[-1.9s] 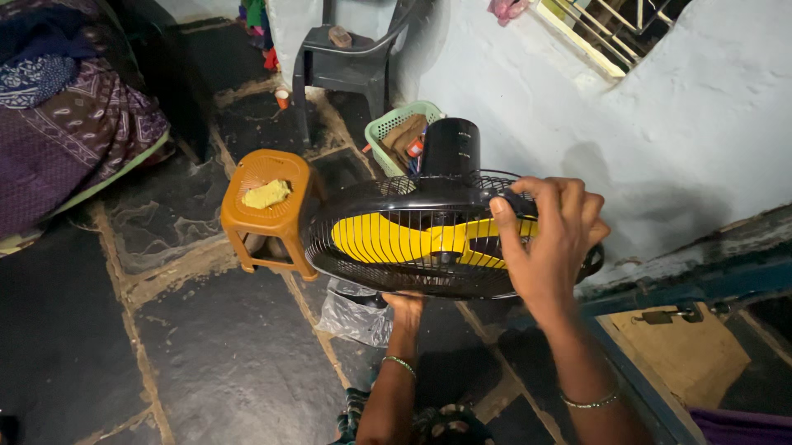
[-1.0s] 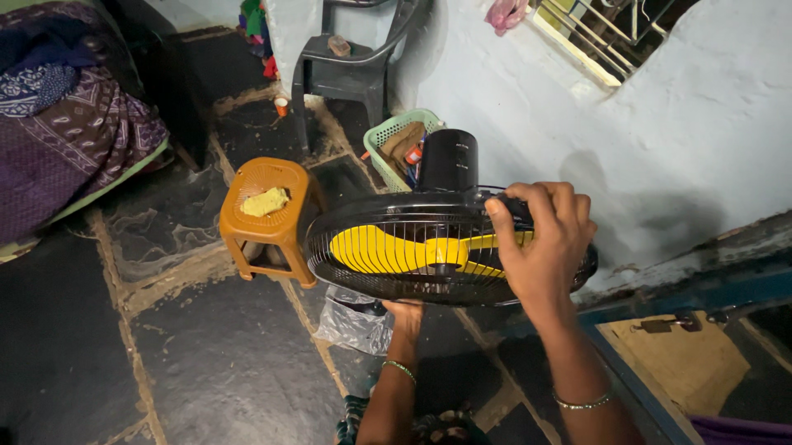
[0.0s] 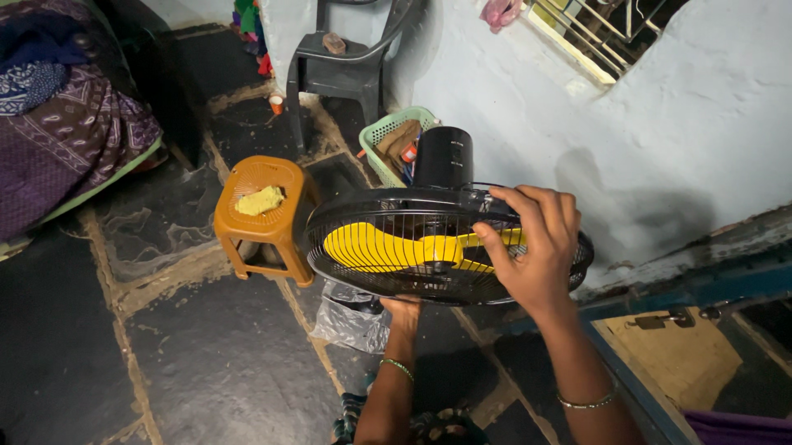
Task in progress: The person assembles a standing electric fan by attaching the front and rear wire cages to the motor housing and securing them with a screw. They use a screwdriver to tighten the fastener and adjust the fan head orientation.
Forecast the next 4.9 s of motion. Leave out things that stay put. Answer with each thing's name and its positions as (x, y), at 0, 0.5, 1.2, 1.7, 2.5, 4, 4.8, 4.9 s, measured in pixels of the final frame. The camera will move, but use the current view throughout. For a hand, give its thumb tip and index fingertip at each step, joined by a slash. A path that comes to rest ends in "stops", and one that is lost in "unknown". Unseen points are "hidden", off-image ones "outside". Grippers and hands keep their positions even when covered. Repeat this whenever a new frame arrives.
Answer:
right hand: (477, 225)/(498, 194) (494, 213)/(505, 199) (492, 225)/(495, 208) (494, 227)/(485, 202) (485, 231)/(488, 199) (477, 235)/(457, 201) (465, 225)/(482, 186) (469, 224)/(482, 187)

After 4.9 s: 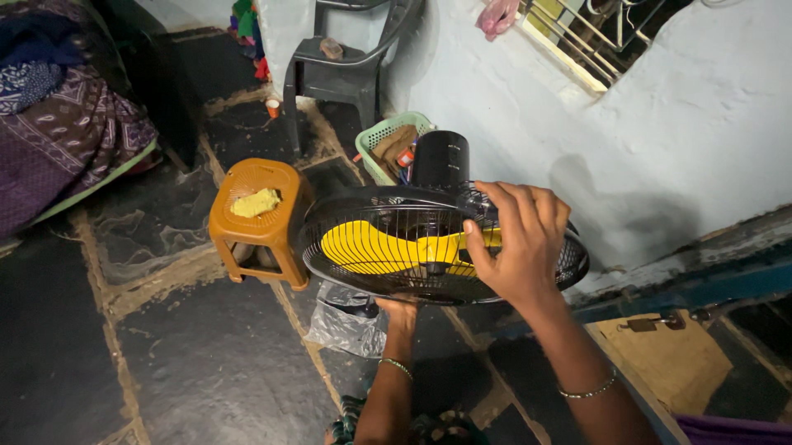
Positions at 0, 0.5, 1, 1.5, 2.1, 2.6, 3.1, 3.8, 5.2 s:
black wire front fan grille: (437, 263) (439, 263) (433, 257) (427, 256) (422, 254) (414, 264) (449, 280) (601, 287) (530, 312)
black plastic fan rim ring: (443, 242) (444, 242) (438, 233) (424, 199) hidden hidden (399, 266) (413, 257) (394, 294)
left hand: (370, 279)/(390, 257) (370, 277)/(391, 254) (370, 274)/(389, 252) (369, 272)/(388, 250) (370, 273)/(383, 252) (360, 274)/(377, 251) (370, 273)/(381, 274) (355, 278)/(350, 270) (320, 263)/(331, 250)
right hand: (472, 223)/(486, 187) (490, 220)/(501, 193) (538, 237)/(570, 201) (568, 200)/(544, 198) (568, 229)/(568, 204) (566, 259)/(561, 225) (633, 297)/(615, 315) outside (693, 385)/(666, 363)

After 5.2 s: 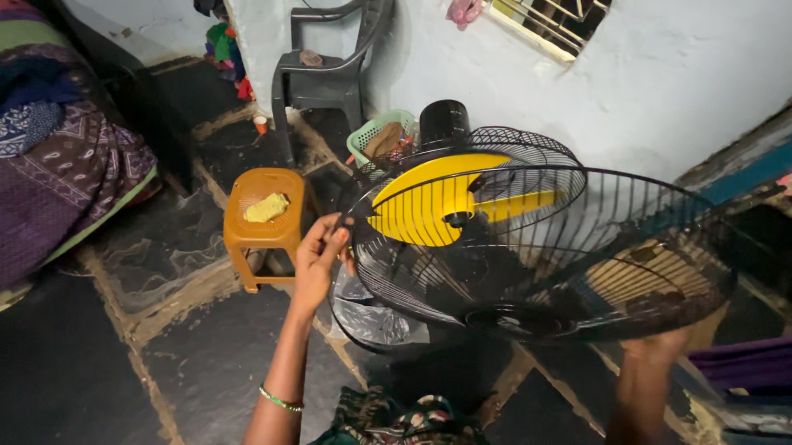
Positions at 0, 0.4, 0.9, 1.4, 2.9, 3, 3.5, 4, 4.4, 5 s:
black wire front fan grille: (538, 266) (532, 276) (505, 243) (459, 217) (450, 234) (452, 237) (431, 271) (478, 260) (487, 289) (436, 321)
black plastic fan rim ring: (415, 253) (366, 304) (255, 319) (379, 218) (395, 291) (392, 299) (418, 318) (358, 302) (277, 270) (117, 232)
left hand: (344, 233)/(351, 222) (310, 290)/(319, 268) (272, 261)/(280, 252) (353, 254)/(374, 240) (373, 269)/(383, 249) (374, 273)/(384, 253) (384, 267)/(397, 253) (347, 280)/(319, 277) (282, 276)/(273, 267) (158, 265)/(134, 229)
right hand: (696, 301)/(668, 286) (688, 285)/(663, 280) (649, 234)/(630, 227) (609, 225)/(593, 238) (489, 169)/(503, 144) (482, 168)/(498, 155) (479, 234)/(500, 227) (542, 225)/(563, 226) (513, 252)/(530, 251) (432, 263)/(448, 222)

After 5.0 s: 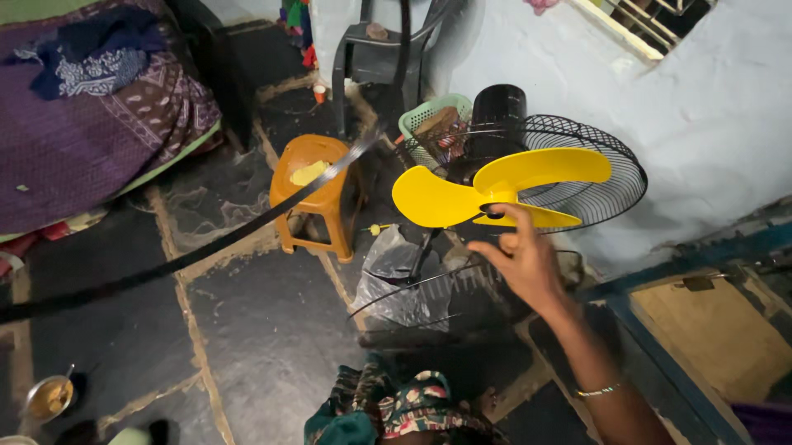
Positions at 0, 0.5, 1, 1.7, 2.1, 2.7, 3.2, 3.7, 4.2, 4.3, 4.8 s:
black wire front fan grille: (470, 303) (417, 292) (484, 304) (500, 320) (524, 319) (530, 351) (540, 324) (598, 300) (601, 281) stops
black plastic fan rim ring: (198, 161) (278, 169) (331, 205) (425, 255) (450, 254) (478, 266) (458, 251) (509, 202) (518, 200) (516, 198) (502, 199)
left hand: (228, 197)/(211, 161) (212, 172)/(176, 123) (139, 168)/(69, 117) (461, 229)/(464, 200) (482, 261)/(495, 229) (474, 256)/(495, 237) (452, 200)/(460, 172) (530, 151)/(547, 125) (558, 149)/(568, 125) (558, 151)/(568, 127) (523, 157)/(550, 133)
right hand: (475, 245)/(499, 207) (466, 213)/(490, 183) (530, 221)/(529, 224) (531, 253)/(548, 251) (530, 274)/(556, 261) (537, 299)/(560, 281) (564, 267)/(579, 257) (632, 246)/(643, 236) (646, 222)/(662, 218) (644, 220)/(660, 216) (621, 226)/(637, 220)

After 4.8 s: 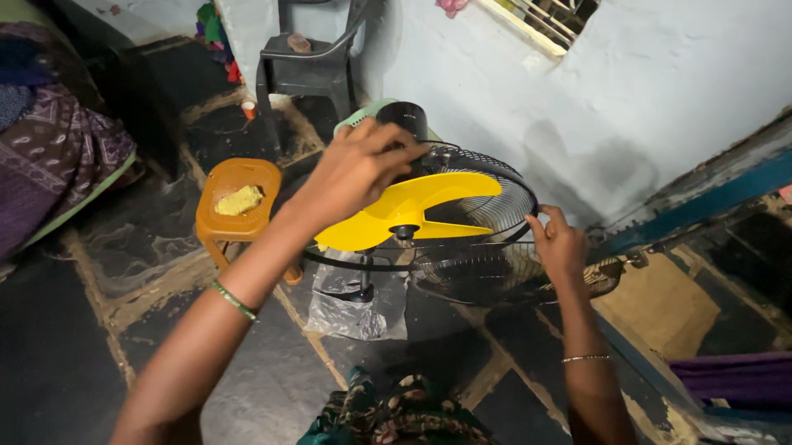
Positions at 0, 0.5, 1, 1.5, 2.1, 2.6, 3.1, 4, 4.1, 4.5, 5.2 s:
black wire front fan grille: (511, 274) (499, 274) (497, 279) (486, 283) stops
left hand: (403, 174)/(423, 148) (304, 190)/(319, 157) (293, 200)/(294, 163) (283, 225)/(273, 209) (293, 240)/(273, 222) (370, 244)/(366, 242) (368, 244)/(367, 242) (364, 244)/(363, 243) (363, 244)/(362, 243) (347, 255)/(346, 242) (304, 238)/(294, 231)
right hand: (527, 218)/(541, 210) (523, 219)/(537, 214) (518, 225)/(532, 229) (511, 230)/(519, 230) (506, 233)/(516, 234) (498, 238)/(508, 241) (498, 237)/(508, 240) (498, 239)/(508, 244) (498, 239)/(508, 244) (497, 240)/(507, 244) (496, 241)/(507, 236)

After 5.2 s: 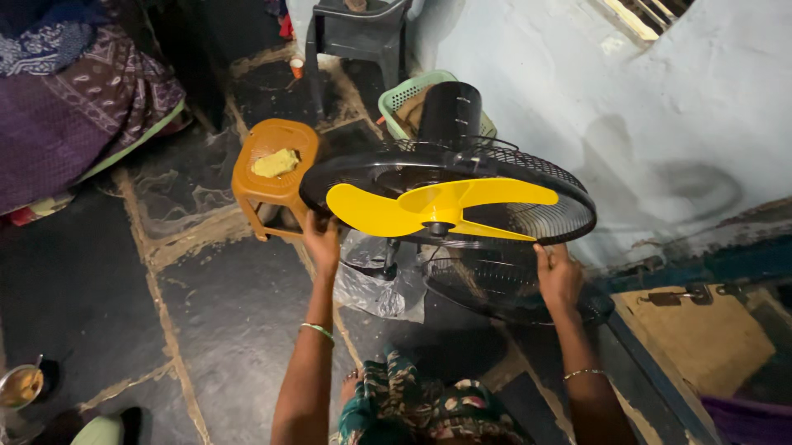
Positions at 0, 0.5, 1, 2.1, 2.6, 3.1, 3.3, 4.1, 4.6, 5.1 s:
left hand: (334, 217)/(324, 208) (316, 210)/(312, 204) (306, 200)/(299, 180) (314, 192)/(306, 171) (330, 183)/(330, 155) (331, 184)/(332, 158) (340, 183)/(342, 152) (400, 183)/(414, 140) (432, 178)/(452, 149) (457, 183)/(477, 142)
right hand: (537, 248)/(549, 244) (534, 246)/(549, 245) (535, 249)/(548, 242) (533, 248)/(545, 243) (532, 248)/(544, 245) (534, 247)/(547, 243) (535, 248)/(547, 244) (545, 246)/(556, 247) (552, 242)/(563, 244) (553, 241)/(563, 245)

